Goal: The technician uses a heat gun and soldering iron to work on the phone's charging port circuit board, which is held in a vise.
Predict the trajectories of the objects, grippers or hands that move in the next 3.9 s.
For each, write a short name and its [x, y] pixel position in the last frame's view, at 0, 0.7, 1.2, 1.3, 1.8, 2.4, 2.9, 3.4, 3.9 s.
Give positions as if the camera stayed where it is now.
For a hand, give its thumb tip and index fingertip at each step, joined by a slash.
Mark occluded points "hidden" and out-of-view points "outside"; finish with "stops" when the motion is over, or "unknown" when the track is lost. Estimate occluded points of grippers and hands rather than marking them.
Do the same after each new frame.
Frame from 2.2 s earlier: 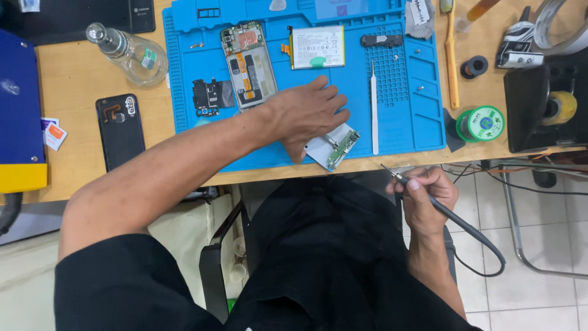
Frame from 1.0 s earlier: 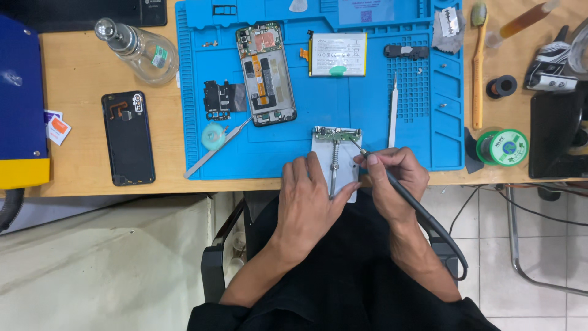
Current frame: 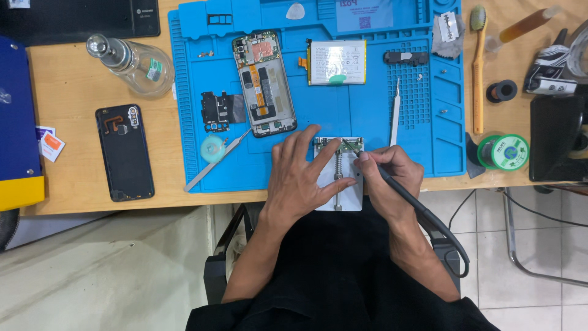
left hand: [354, 181]/[340, 141] [353, 182]/[340, 141] [353, 202]/[322, 146] [353, 206]/[321, 150] [353, 203]/[318, 154] [354, 200]/[318, 157] [354, 199]/[318, 157] [353, 198]/[318, 164] [350, 201]/[333, 193]
right hand: [364, 153]/[368, 160] [367, 153]/[370, 161] [366, 154]/[369, 162] [366, 154]/[369, 163] [368, 154]/[371, 164] [368, 153]/[370, 162] [368, 152]/[371, 162] [373, 152]/[377, 162] [362, 165]/[375, 166]

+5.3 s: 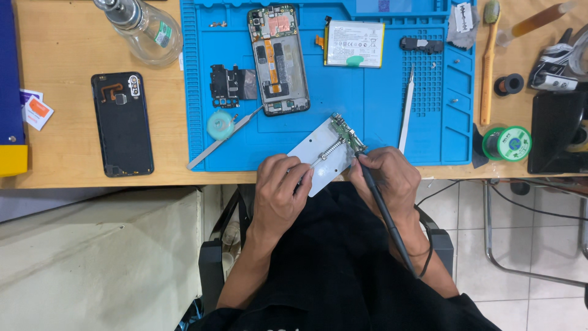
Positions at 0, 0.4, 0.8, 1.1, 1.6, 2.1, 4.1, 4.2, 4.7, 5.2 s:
silver circuit board vise: [323, 156] [322, 156] [323, 155] [323, 155] [323, 155] [323, 155] [331, 146] stops
green charging port circuit board: [348, 135] [348, 135] [348, 134] [348, 133] [348, 134] [348, 134] [360, 152] [362, 154] stops
left hand: [311, 168]/[310, 168] [311, 167]/[309, 167] [311, 168]/[310, 168] [311, 168]/[310, 168] [311, 168]/[310, 168] [311, 168]/[310, 168] [328, 157]/[313, 130] [344, 172]/[312, 130] [365, 175]/[331, 128] [361, 174]/[330, 129]

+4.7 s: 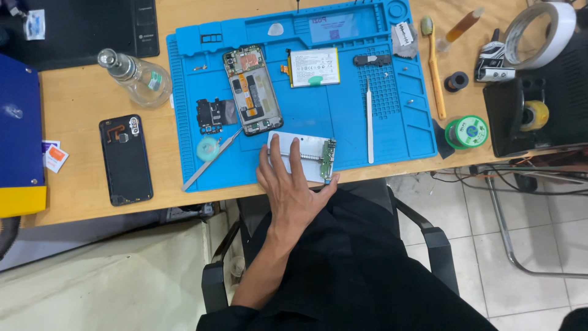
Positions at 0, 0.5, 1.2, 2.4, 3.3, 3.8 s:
green charging port circuit board: [327, 159] [324, 162] [317, 164] [318, 162] [319, 163] [312, 159]
left hand: [337, 179]/[296, 139] [331, 178]/[293, 139] [290, 161]/[293, 156] [289, 157]/[287, 157] [316, 165]/[311, 160] [288, 167]/[284, 152]

